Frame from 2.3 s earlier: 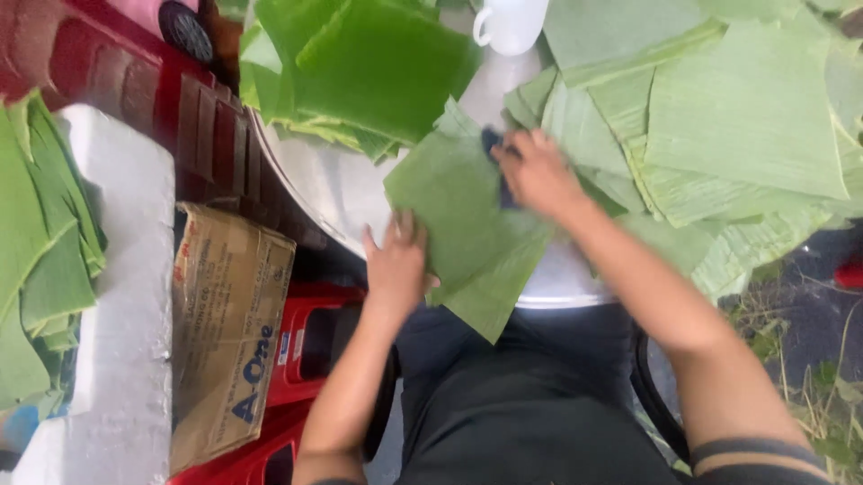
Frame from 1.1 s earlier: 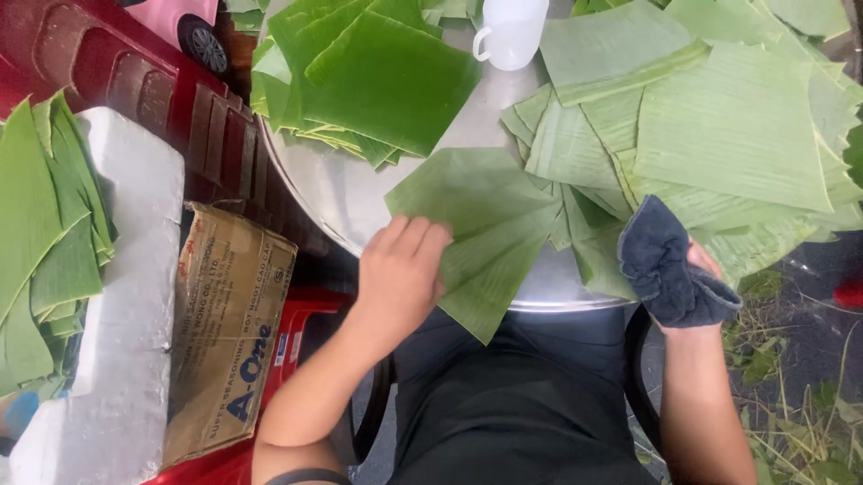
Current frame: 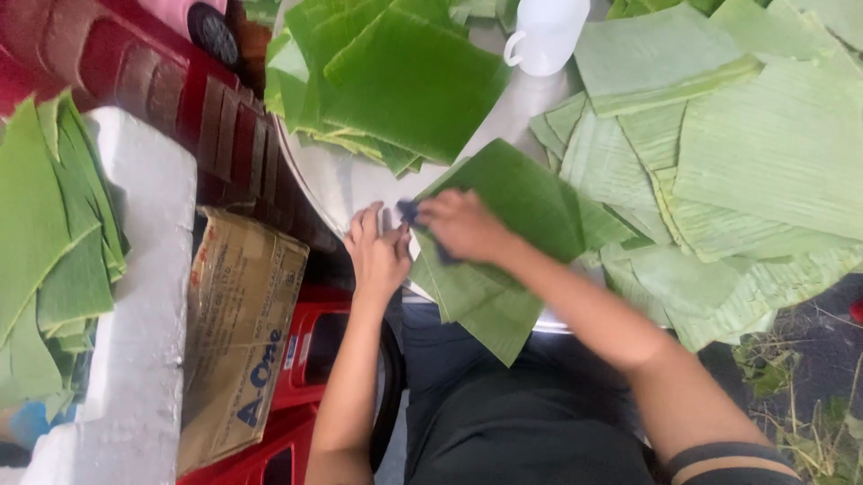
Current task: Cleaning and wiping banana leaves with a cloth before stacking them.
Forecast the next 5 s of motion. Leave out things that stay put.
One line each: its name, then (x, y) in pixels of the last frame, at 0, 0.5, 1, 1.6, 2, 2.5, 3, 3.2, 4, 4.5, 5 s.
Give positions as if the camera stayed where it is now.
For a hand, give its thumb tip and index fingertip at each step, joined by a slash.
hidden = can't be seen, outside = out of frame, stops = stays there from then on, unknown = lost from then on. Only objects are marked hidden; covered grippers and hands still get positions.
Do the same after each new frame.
dark blue cloth: (421, 222) (472, 251) (420, 221) (430, 228) (524, 194) (540, 209) (543, 210) (541, 207) (516, 219) (427, 236) (431, 253)
banana leaf piece: (510, 209) (499, 211) (511, 212) (494, 210) (480, 215) (434, 190) (365, 61) (374, 75) stops
banana leaf piece: hidden hidden hidden hidden hidden (455, 232) (455, 232) (455, 232) (478, 236) (504, 223) (503, 230)
left hand: (405, 239)/(405, 235) (415, 234)/(408, 230) (431, 246)/(403, 222) (405, 224)/(402, 225) (402, 231)/(399, 230) (340, 177)/(348, 181) (330, 119)/(305, 105) (351, 146)/(313, 125) (459, 272)/(453, 250) (445, 275)/(409, 211) (443, 276)/(413, 216)
right hand: (434, 231)/(424, 226) (490, 268)/(468, 257) (427, 238)/(416, 217) (441, 237)/(426, 221) (537, 213)/(527, 192) (561, 219)/(547, 210) (558, 223)/(543, 213) (557, 221)/(543, 211) (538, 214)/(513, 202) (441, 233)/(435, 238) (447, 244)/(441, 253)

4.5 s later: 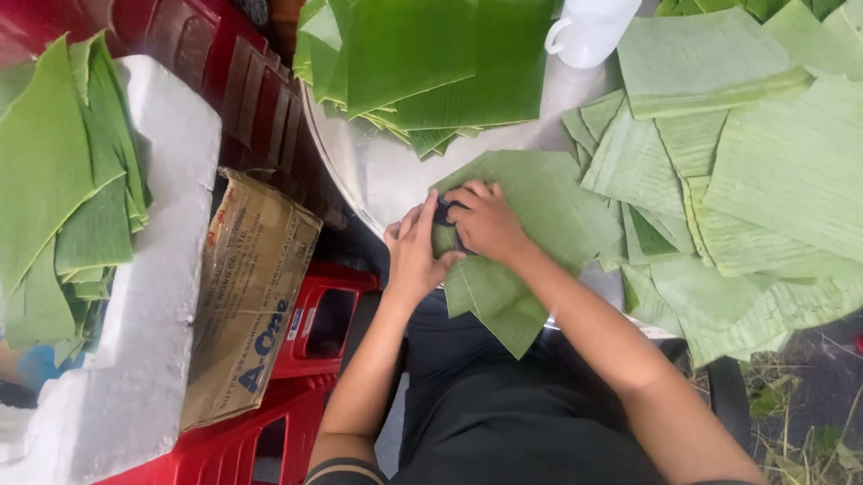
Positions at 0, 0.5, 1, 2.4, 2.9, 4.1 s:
dark blue cloth: (446, 218) (450, 235) (481, 303) (480, 220) (480, 220) (527, 147)
banana leaf piece: (526, 213) (524, 219) (521, 227) (514, 243) (513, 243) (500, 239)
left hand: (462, 259)/(432, 190) (460, 260)/(436, 196) (462, 258)/(446, 207) (445, 266)/(435, 196) stops
right hand: (460, 217)/(453, 221) (465, 228)/(459, 237) (486, 329)/(495, 335) (540, 181)/(557, 173) (549, 200)/(549, 162) (531, 160)/(521, 153)

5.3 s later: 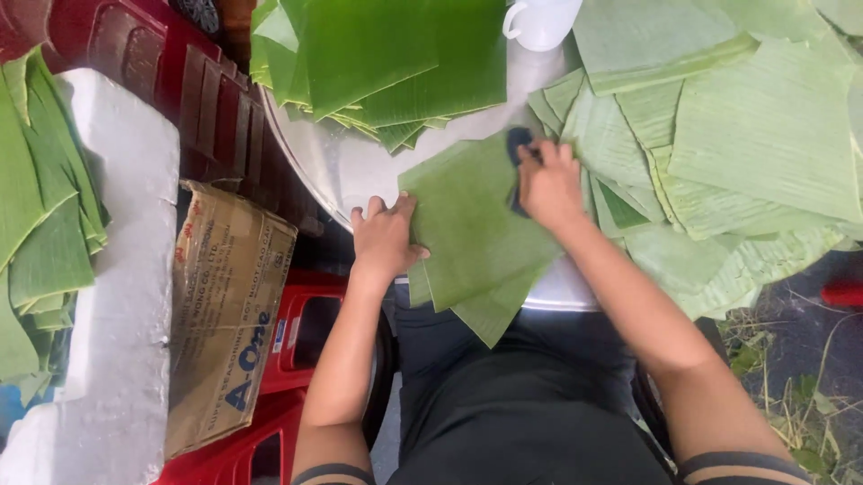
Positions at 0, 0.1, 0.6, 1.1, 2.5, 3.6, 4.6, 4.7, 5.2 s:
dark blue cloth: (518, 159) (512, 164) (547, 187) (507, 216) (499, 183) (402, 178) (539, 175) (536, 179) (555, 209)
banana leaf piece: (476, 222) (475, 221) (474, 219) (472, 222) (461, 215) (480, 205) (465, 205) stops
left hand: (425, 258)/(412, 200) (425, 256)/(413, 200) (425, 254)/(413, 202) (425, 256)/(413, 205) (386, 186)/(385, 178) (410, 223)/(383, 187) (403, 223)/(382, 193) stops
right hand: (523, 170)/(521, 154) (495, 185)/(491, 173) (550, 204)/(551, 184) (516, 230)/(513, 208) (508, 176)/(498, 166) (410, 196)/(392, 173) (544, 197)/(539, 176) (540, 194)/(534, 179) (551, 225)/(549, 207)

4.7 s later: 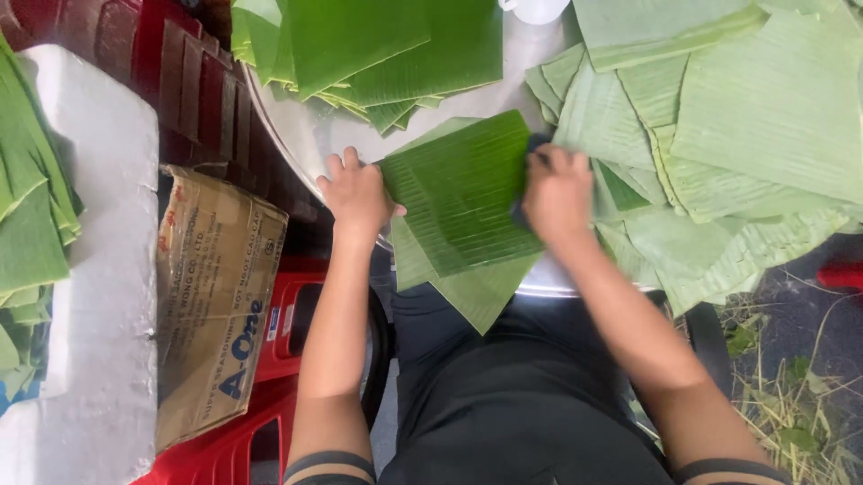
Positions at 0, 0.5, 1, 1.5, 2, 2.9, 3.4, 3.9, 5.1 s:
dark blue cloth: (533, 164) (552, 196) (553, 199) (554, 204) (552, 205) (398, 184) (438, 275) (419, 237) (449, 167)
banana leaf piece: (461, 193) (463, 193) (471, 195) (472, 148) (362, 17) stops
banana leaf piece: hidden hidden hidden (447, 263) (447, 263) (472, 199) (466, 194) (468, 189) (470, 207)
left hand: (397, 213)/(374, 180) (396, 216)/(371, 182) (395, 179)/(381, 173) (383, 81)/(370, 57) (364, 142)/(347, 115) (377, 187)/(389, 179) (408, 215)/(393, 168) (405, 230)/(391, 166) (410, 222)/(388, 168)
right hand: (537, 180)/(531, 164) (548, 213)/(545, 194) (557, 209)/(552, 197) (556, 211)/(553, 201) (559, 212)/(555, 202) (410, 195)/(398, 190) (439, 271)/(434, 274) (428, 257)/(417, 243) (459, 111)/(456, 92)

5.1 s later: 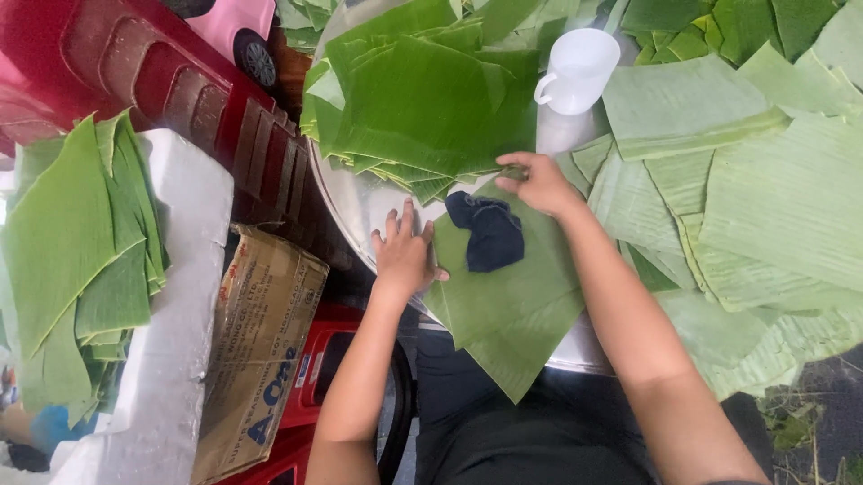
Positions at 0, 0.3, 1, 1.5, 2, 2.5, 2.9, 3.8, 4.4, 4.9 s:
dark blue cloth: (487, 230) (487, 230) (446, 215) (455, 238) (451, 264) (558, 228) (558, 228) (668, 247) (559, 251) (557, 244)
banana leaf piece: (506, 269) (506, 272) (509, 256) (512, 253) (509, 251) (498, 251) (498, 251) (533, 256) (492, 290) (492, 290)
left hand: (447, 279)/(429, 228) (448, 279)/(429, 227) (447, 277)/(428, 223) (445, 276)/(429, 224) (443, 274)/(428, 224) (469, 339)/(470, 324) (446, 337)/(452, 325) (441, 208)/(445, 206) (542, 282)/(549, 234) (568, 308)/(553, 249)
right hand: (498, 181)/(496, 164) (497, 185)/(484, 165) (451, 237)/(443, 234) (453, 246)/(450, 240) (454, 289)/(444, 269) (556, 235)/(558, 218) (556, 231)/(557, 216) (682, 208)/(670, 197) (553, 217)/(549, 199) (555, 210)/(561, 198)

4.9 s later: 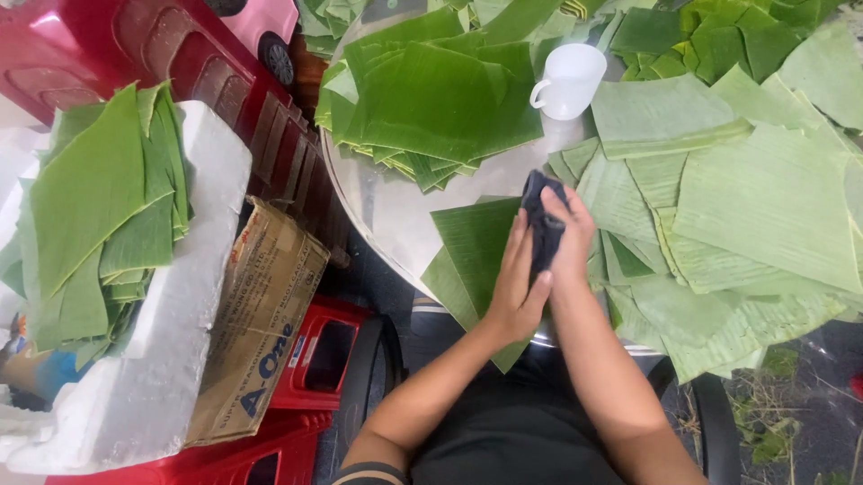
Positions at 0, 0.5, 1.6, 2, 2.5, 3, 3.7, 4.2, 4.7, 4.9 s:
dark blue cloth: (542, 220) (444, 217) (479, 215) (550, 201) (568, 238) (578, 287) (580, 294) (580, 292) (585, 303) (585, 302)
banana leaf piece: (483, 253) (517, 252) (514, 251) (511, 254) (504, 252) (510, 256) (515, 259) (441, 75) (438, 94) (438, 94)
left hand: (549, 273)/(538, 221) (415, 235)/(435, 215) (459, 257)/(429, 195) (458, 263)/(424, 196) (458, 264)/(438, 199) (454, 251)/(443, 204) (450, 223)/(457, 214) (387, 98)/(366, 92) (430, 290)/(419, 272) (437, 282)/(427, 260)
right hand: (543, 191)/(548, 184) (439, 232)/(434, 219) (472, 224)/(467, 206) (551, 201)/(550, 190) (565, 246)/(566, 232) (578, 303)/(574, 287) (581, 310)/(579, 291) (580, 308)/(579, 291) (596, 311)/(590, 301) (593, 308)/(589, 297)

